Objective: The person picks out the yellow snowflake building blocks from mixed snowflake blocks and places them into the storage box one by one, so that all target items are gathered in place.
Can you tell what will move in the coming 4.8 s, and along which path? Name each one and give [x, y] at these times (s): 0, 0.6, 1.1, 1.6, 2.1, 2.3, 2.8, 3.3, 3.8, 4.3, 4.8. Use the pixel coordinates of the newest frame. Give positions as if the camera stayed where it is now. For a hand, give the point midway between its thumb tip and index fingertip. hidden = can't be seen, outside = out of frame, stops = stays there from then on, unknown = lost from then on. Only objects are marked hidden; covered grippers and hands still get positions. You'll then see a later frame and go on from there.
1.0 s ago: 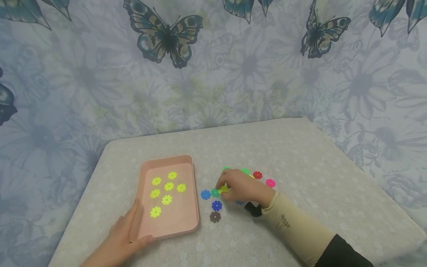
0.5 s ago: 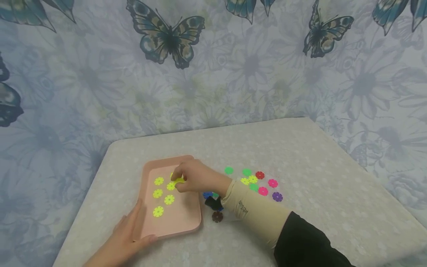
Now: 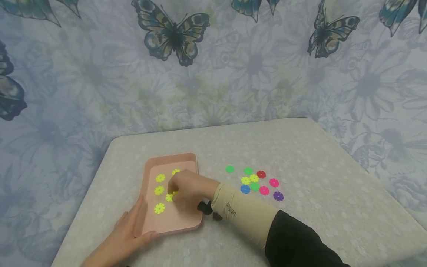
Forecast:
yellow snowflake block: [175, 194] hidden hidden hidden hidden hidden [185, 204] stops
right hand: [167, 196] [176, 205] [177, 206] [177, 207] [177, 207] [176, 205] [189, 179] [227, 176] [235, 180] stops

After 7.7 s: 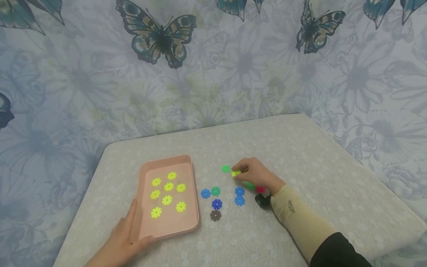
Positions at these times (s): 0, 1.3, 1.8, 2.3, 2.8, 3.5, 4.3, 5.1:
yellow snowflake block: [236, 174] [159, 167] [159, 170] [159, 173] stops
right hand: [227, 174] [152, 169] [157, 175] [155, 177] [157, 176] [154, 155] [233, 163] [240, 174]

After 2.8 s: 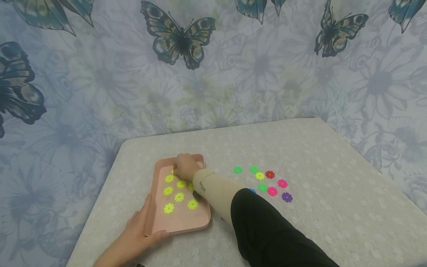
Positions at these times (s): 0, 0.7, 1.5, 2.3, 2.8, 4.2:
right hand: [171, 173] [171, 152] [246, 164] [252, 175] [252, 175] [254, 179]

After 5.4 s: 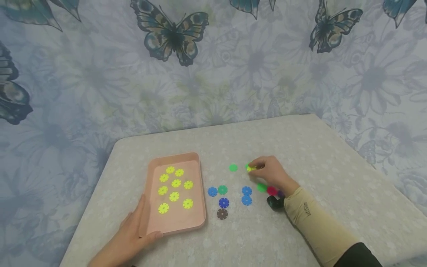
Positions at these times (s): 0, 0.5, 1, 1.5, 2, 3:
yellow snowflake block: [252, 168] [227, 153] [180, 155] [181, 165] hidden hidden
right hand: [242, 170] [219, 155] [174, 156] [175, 164] [181, 172] [180, 171]

